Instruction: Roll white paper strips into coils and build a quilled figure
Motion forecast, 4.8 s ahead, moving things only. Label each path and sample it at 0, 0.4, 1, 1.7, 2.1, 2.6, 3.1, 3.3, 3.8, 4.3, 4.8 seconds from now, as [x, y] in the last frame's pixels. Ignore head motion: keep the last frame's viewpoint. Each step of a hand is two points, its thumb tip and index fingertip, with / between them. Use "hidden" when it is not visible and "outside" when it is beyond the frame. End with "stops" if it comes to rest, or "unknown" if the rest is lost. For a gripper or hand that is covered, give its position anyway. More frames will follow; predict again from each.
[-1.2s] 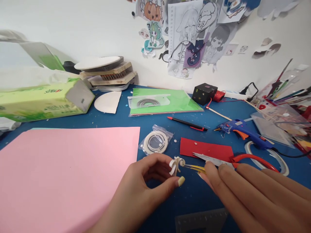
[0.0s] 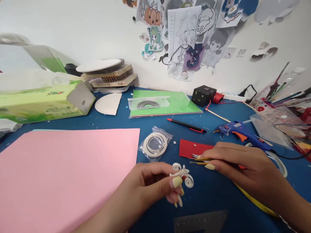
white quilled paper figure: [182, 175] [187, 185] [195, 215] [200, 232] [195, 203] [187, 186] [189, 190] [189, 190] [187, 185] [179, 170] [184, 172]
yellow tweezers: [207, 162] [203, 173] [207, 199] [212, 224] [207, 187] [207, 182] [205, 183] [204, 183] [204, 180] [211, 161] [200, 168]
left hand: [186, 181]/[187, 193] [189, 189]/[192, 207] [202, 218]/outside outside [199, 208]/outside [187, 185]/[193, 213] [191, 193]/[196, 221] [193, 191]/[197, 217] [192, 193]/[193, 208] [185, 178]/[186, 182] [186, 190]/[188, 174]
right hand: [209, 161]/[201, 161] [207, 176]/[200, 174] [212, 201]/[208, 204] [211, 217]/[212, 228] [208, 192]/[201, 194] [212, 183]/[204, 177] [213, 184]/[204, 180] [214, 185]/[204, 180] [221, 195]/[202, 180] [211, 164]/[203, 163] [190, 174]/[192, 179]

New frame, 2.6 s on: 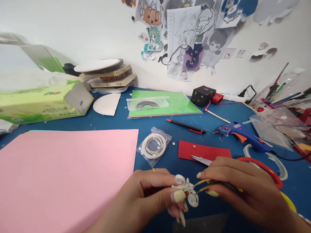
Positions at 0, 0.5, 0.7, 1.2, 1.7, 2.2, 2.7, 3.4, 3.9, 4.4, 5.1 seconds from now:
white quilled paper figure: [186, 190] [188, 194] [188, 193] [186, 189] [178, 172] [183, 175] [184, 173] [184, 174] [194, 194] [200, 205] [185, 182]
yellow tweezers: [206, 185] [204, 186] [204, 186] [203, 183] [210, 164] [199, 171] [200, 171] [200, 173] [230, 149] [230, 147] [220, 166]
left hand: [186, 189]/[192, 218] [189, 197]/[195, 227] [192, 195]/[196, 222] [191, 197]/[192, 213] [184, 181]/[184, 185] [185, 193]/[187, 177] [174, 187]/[179, 180] [174, 187]/[181, 181] [179, 196]/[189, 193] [184, 200]/[197, 202] [174, 185]/[180, 191]
right hand: [212, 186]/[203, 180] [213, 187]/[203, 183] [213, 189]/[204, 182] [220, 199]/[201, 183] [211, 166]/[203, 165] [189, 177]/[191, 182] [189, 178]/[193, 186] [190, 182]/[198, 187] [219, 150]/[220, 157] [221, 146]/[226, 160] [200, 178]/[204, 174]

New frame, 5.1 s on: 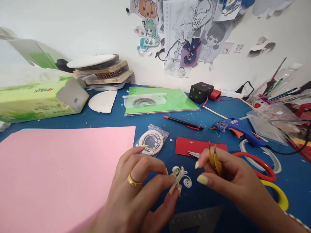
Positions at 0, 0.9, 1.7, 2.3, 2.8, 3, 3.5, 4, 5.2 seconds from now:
white quilled paper figure: [181, 177] [182, 178] [183, 176] [179, 186] [179, 180] [177, 179] [182, 185] [183, 190] [181, 178]
yellow tweezers: [215, 161] [212, 172] [205, 174] [195, 183] [204, 169] [202, 168] [207, 201] [215, 212] [225, 210]
left hand: [169, 180]/[176, 186] [171, 181]/[177, 186] [180, 190]/[177, 172] [182, 184]/[183, 187] [182, 176]/[180, 182] [183, 174]/[178, 181] [187, 178]/[183, 185] [189, 182]/[185, 189] [185, 181]/[177, 168]
right hand: [195, 173]/[199, 169] [194, 177]/[188, 174] [186, 182]/[193, 187] [185, 195]/[192, 200] [185, 180]/[190, 185] [184, 176]/[188, 185] [192, 189]/[183, 176] [193, 194]/[187, 184] [198, 186]/[188, 175]

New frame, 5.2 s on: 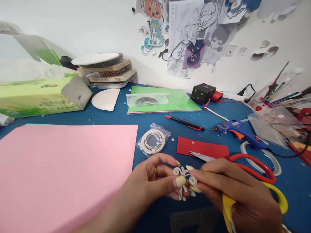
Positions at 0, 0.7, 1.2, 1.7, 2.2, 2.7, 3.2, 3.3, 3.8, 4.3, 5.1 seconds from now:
white quilled paper figure: [184, 177] [183, 178] [184, 180] [186, 184] [186, 185] [187, 181] [185, 172] [184, 170] [180, 166] [177, 164] [182, 171]
yellow tweezers: [228, 208] [224, 207] [226, 200] [204, 179] [204, 182] [206, 178] [209, 174] [207, 172] [205, 163] [202, 172] [206, 180]
left hand: [188, 179]/[180, 167] [190, 180]/[174, 168] [190, 181]/[173, 167] [194, 191]/[174, 172] [193, 190]/[176, 175] [191, 196]/[187, 190] [191, 177]/[193, 186] [190, 175]/[189, 185] [184, 170]/[182, 180] [180, 171]/[176, 180] [185, 174]/[184, 188]
right hand: [201, 184]/[191, 174] [193, 183]/[192, 180] [191, 188]/[198, 187] [187, 190]/[203, 195] [187, 190]/[202, 201] [191, 184]/[203, 197] [193, 174]/[195, 188] [192, 171]/[193, 184] [202, 165]/[197, 169] [207, 176]/[201, 172] [202, 183]/[201, 189]

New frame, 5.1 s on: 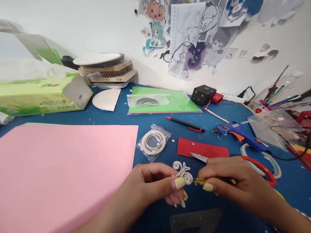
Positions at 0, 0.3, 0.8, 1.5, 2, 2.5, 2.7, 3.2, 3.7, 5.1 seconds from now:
white quilled paper figure: [183, 173] [185, 175] [186, 177] [185, 178] [188, 183] [188, 186] [187, 185] [185, 180] [183, 169] [184, 186]
yellow tweezers: [207, 182] [207, 184] [205, 184] [202, 184] [205, 188] [205, 189] [205, 189] [202, 184] [198, 178] [201, 182]
left hand: [186, 175]/[185, 189] [189, 180]/[189, 192] [192, 186]/[191, 199] [195, 186]/[192, 196] [195, 192]/[193, 201] [197, 197]/[193, 202] [201, 199]/[195, 203] [194, 185]/[189, 192] [187, 175]/[186, 182] [190, 185]/[188, 186]
right hand: [203, 185]/[202, 190] [201, 187]/[198, 191] [199, 185]/[202, 191] [206, 187]/[198, 182] [210, 189]/[204, 187] [211, 193]/[205, 190] [209, 189]/[204, 188] [204, 184]/[200, 178] [202, 182]/[195, 176] [197, 188]/[193, 191]

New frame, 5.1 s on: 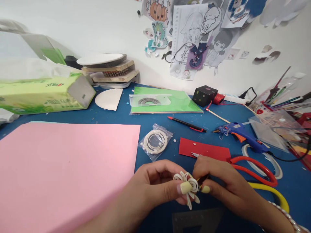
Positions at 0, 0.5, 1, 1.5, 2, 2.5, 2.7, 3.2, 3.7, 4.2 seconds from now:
white quilled paper figure: [187, 184] [178, 168] [183, 179] [189, 190] [188, 196] [190, 200] [190, 200] [191, 203] [190, 194] [189, 202]
yellow tweezers: [203, 181] [207, 162] [207, 168] [205, 183] [204, 186] [204, 191] [204, 191] [206, 193] [204, 190] [206, 202]
left hand: [193, 184]/[191, 185] [185, 173]/[183, 167] [189, 177]/[189, 177] [194, 191]/[188, 186] [193, 189]/[194, 189] [194, 191]/[195, 191] [194, 193]/[196, 193] [196, 194]/[197, 195] [194, 191]/[195, 178] [194, 199]/[185, 179]
right hand: [199, 186]/[195, 189] [201, 163]/[197, 163] [202, 170]/[194, 169] [204, 180]/[203, 190] [203, 186]/[201, 193] [204, 190]/[200, 197] [204, 191]/[201, 199] [204, 189]/[204, 202] [204, 187]/[206, 197] [201, 195]/[209, 215]

